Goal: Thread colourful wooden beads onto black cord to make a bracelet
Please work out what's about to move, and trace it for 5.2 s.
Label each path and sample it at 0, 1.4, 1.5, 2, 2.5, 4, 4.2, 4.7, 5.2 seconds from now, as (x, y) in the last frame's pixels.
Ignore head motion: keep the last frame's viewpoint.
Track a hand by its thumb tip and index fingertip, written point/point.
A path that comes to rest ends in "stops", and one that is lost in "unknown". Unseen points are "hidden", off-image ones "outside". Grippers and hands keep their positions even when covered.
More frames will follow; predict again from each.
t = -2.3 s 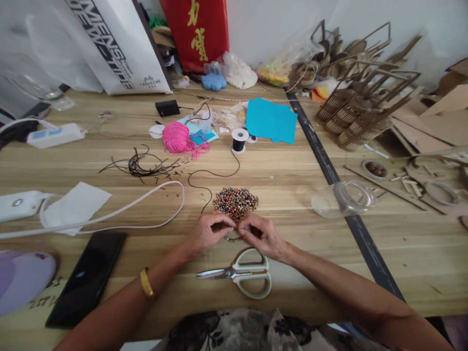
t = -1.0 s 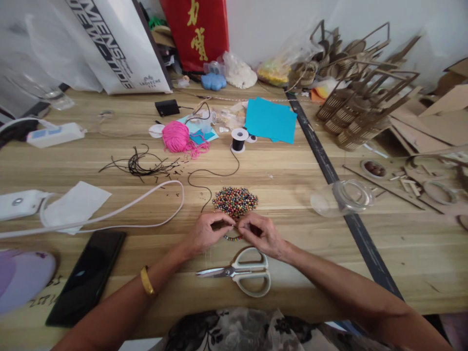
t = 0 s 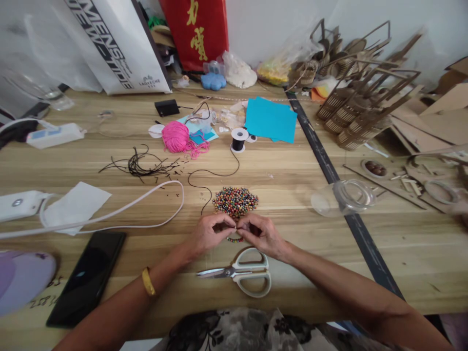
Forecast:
black cord strung with colourful beads: (234, 240) (229, 239) (227, 238) (231, 240) (223, 235) (222, 236) (225, 238) (230, 241) (233, 241)
left hand: (235, 229)/(235, 229) (229, 222)/(226, 225) (228, 222)/(225, 224) (238, 223)/(235, 226) (207, 214)/(199, 218) (208, 215)/(206, 219) (224, 217)/(222, 221) (236, 224)/(236, 228) (238, 228)/(235, 227)

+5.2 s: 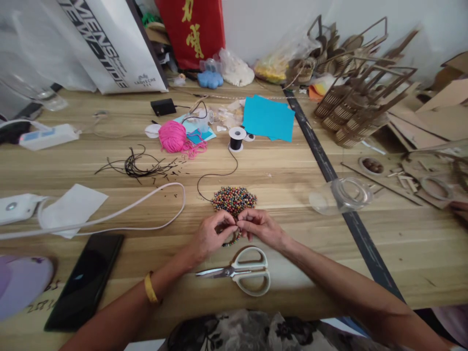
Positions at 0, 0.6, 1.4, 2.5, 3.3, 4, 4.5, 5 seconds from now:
black cord strung with colourful beads: (232, 241) (228, 242) (226, 242) (227, 237) (229, 237) (224, 234) (228, 232) (228, 244)
left hand: (236, 228)/(234, 227) (238, 228)/(238, 238) (238, 230)/(236, 237) (234, 227)/(235, 231) (233, 232)/(233, 238) (234, 232)/(235, 233) (229, 221)/(230, 226) (236, 228)/(234, 235)
right hand: (238, 224)/(239, 226) (240, 228)/(242, 228) (238, 226)/(238, 225) (240, 231)/(241, 230) (235, 233)/(238, 233) (237, 228)/(239, 229) (240, 226)/(239, 223) (237, 232)/(237, 233)

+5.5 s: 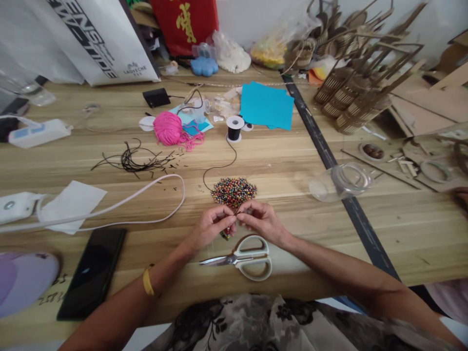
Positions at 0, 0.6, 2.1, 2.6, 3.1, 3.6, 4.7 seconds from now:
black cord strung with colourful beads: (228, 232) (227, 229) (231, 225) (234, 219) (232, 221) (229, 230) (229, 231)

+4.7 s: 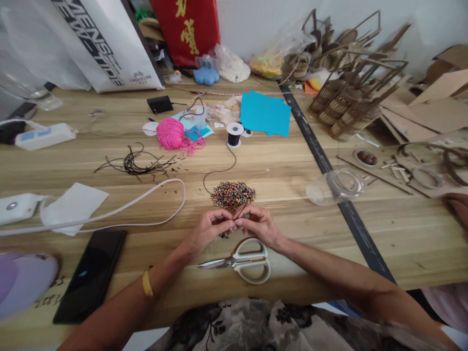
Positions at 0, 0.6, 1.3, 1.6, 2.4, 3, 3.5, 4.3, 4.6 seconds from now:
left hand: (239, 224)/(235, 226) (236, 230)/(239, 229) (227, 223)/(229, 226) (230, 223)/(233, 224) (232, 222)/(237, 224) (230, 223)/(235, 223) (230, 223)/(233, 225) (226, 223)/(230, 227) (226, 224)/(231, 227)

